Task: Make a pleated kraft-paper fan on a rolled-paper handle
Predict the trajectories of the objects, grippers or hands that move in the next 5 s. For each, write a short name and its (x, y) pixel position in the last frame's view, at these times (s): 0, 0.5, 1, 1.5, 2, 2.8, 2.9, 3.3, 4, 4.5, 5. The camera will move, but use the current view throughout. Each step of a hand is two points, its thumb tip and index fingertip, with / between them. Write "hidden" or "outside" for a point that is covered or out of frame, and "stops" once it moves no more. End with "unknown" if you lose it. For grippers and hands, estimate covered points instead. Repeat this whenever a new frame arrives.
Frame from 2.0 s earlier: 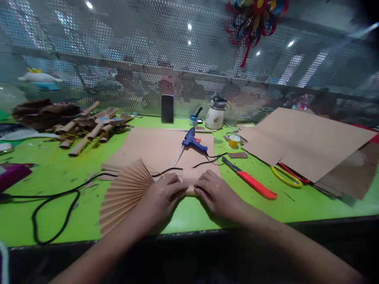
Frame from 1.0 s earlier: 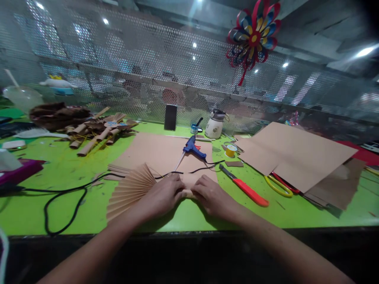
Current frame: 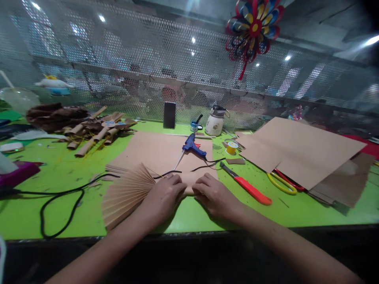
pleated kraft-paper fan with rolled handle: (142, 187) (143, 188) (143, 187) (143, 184) (144, 182) (145, 174) (145, 173) (158, 160) (126, 160) (113, 176) (110, 187)
left hand: (188, 191)/(186, 194) (186, 189)/(186, 191) (186, 189)/(183, 192) (183, 188)/(184, 192) (188, 186)/(182, 191) (183, 181)/(183, 188) (184, 180)/(183, 187) (197, 188)/(203, 184) (180, 197)/(182, 195) (166, 215)/(169, 212) (166, 226)/(168, 221)
right hand: (196, 194)/(196, 197) (197, 189)/(197, 194) (194, 189)/(193, 193) (194, 189)/(192, 190) (195, 187)/(196, 191) (194, 187)/(194, 187) (194, 185)/(193, 187) (195, 179)/(195, 180) (187, 212)/(178, 214) (181, 243)/(177, 226) (185, 251)/(179, 237)

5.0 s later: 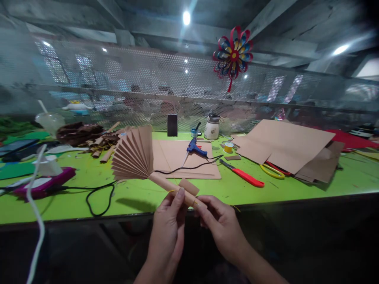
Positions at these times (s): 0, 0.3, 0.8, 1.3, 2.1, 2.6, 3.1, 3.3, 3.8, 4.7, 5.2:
pleated kraft-paper fan with rolled handle: (146, 168) (149, 170) (158, 168) (159, 166) (163, 169) (168, 170) (170, 170) (173, 170) (183, 172) (163, 166) (150, 165)
left hand: (184, 190)/(184, 191) (193, 197)/(192, 200) (194, 204)/(197, 197) (194, 202)/(201, 196) (197, 205)/(200, 197) (200, 205)/(201, 200) (195, 203)/(198, 200) (197, 205)/(202, 204) (207, 214)/(212, 208) (185, 199)/(192, 198) (173, 194)/(180, 191)
right hand: (198, 207)/(193, 203) (199, 206)/(193, 207) (206, 204)/(202, 211) (206, 206)/(205, 214) (210, 213)/(204, 222) (213, 213)/(202, 222) (215, 232)/(212, 207) (213, 231)/(208, 202) (212, 235)/(203, 212) (218, 213)/(215, 218) (200, 235)/(189, 239)

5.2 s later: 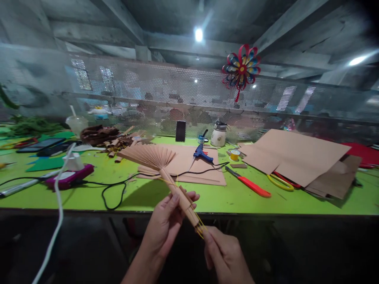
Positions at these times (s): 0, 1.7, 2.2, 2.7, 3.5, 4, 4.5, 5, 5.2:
pleated kraft-paper fan with rolled handle: (161, 166) (175, 169) (173, 168) (178, 168) (190, 161) (162, 170) (160, 169) (169, 169) (170, 166)
left hand: (180, 194)/(186, 192) (196, 204)/(201, 205) (195, 202)/(199, 203) (200, 204)/(202, 203) (211, 210)/(216, 216) (190, 198)/(196, 198) (186, 196)/(191, 195) (191, 200)/(196, 199) (192, 200)/(196, 199)

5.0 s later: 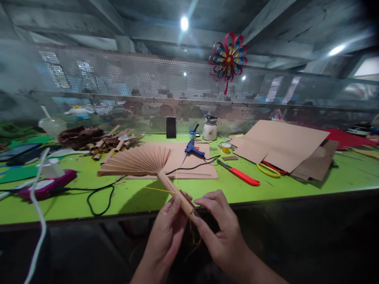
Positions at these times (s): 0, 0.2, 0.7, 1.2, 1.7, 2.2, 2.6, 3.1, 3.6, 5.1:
pleated kraft-paper fan with rolled handle: (156, 169) (156, 166) (160, 156) (159, 151) (150, 119) (161, 120) (170, 123) (175, 126) stops
blue hot glue gun: (192, 149) (192, 149) (192, 149) (192, 149) (189, 145) (202, 137) (213, 137) (208, 142) stops
left hand: (180, 198)/(186, 195) (182, 198)/(187, 196) (182, 186)/(185, 188) (182, 171)/(185, 169) (168, 136)/(169, 135) (171, 137)/(174, 138) (177, 141)/(181, 139) (180, 143)/(185, 141) stops
right hand: (199, 218)/(194, 207) (190, 211)/(186, 202) (184, 193)/(187, 196) (183, 176)/(187, 181) (191, 149)/(191, 147) (201, 140)/(200, 139) (218, 136)/(207, 143) (212, 141)/(209, 156) (213, 144)/(212, 158) (212, 142)/(213, 156)

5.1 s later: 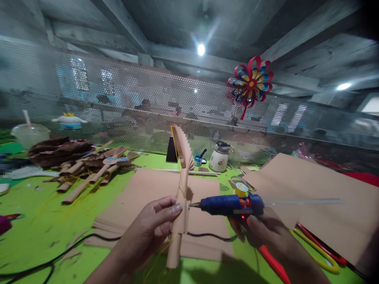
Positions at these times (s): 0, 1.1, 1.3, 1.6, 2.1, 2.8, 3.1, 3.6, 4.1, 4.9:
blue hot glue gun: (232, 207) (230, 207) (230, 209) (232, 205) (230, 208) (234, 206) (231, 207) (232, 208) (232, 210) (231, 215)
left hand: (185, 209)/(191, 205) (186, 211)/(190, 203) (186, 212)/(190, 205) (187, 214)/(191, 206) (189, 215)/(188, 207) (189, 214)/(188, 208) (189, 215)/(189, 210) (189, 215)/(192, 207) (189, 214)/(188, 211) (188, 213)/(187, 214)
right hand: (245, 218)/(241, 240) (245, 219)/(238, 237) (245, 221)/(239, 239) (246, 215)/(239, 232) (245, 222)/(236, 236) (248, 219)/(238, 233) (245, 221)/(237, 234) (246, 221)/(239, 236) (247, 223)/(240, 239) (246, 229)/(240, 243)

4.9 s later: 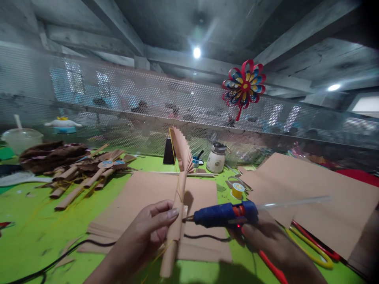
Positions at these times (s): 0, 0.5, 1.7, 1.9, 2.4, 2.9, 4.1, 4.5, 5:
pleated kraft-paper fan with rolled handle: (183, 174) (183, 174) (185, 175) (184, 175) (183, 175) (181, 176) (180, 174) (168, 169) (158, 167)
blue hot glue gun: (226, 215) (226, 216) (224, 213) (223, 220) (225, 215) (230, 217) (223, 227) (226, 195) (197, 189)
left hand: (183, 215)/(182, 216) (184, 213)/(188, 208) (184, 215)/(185, 213) (183, 213)/(184, 209) (183, 211)/(183, 206) (181, 209)/(184, 205) (179, 210)/(181, 204) (174, 201)/(172, 197) (170, 198)/(168, 195)
right hand: (241, 228)/(236, 242) (241, 228)/(237, 243) (237, 226)/(234, 239) (240, 234)/(234, 243) (241, 229)/(236, 241) (245, 230)/(237, 246) (239, 239)/(232, 249) (223, 204)/(222, 205) (204, 198)/(199, 189)

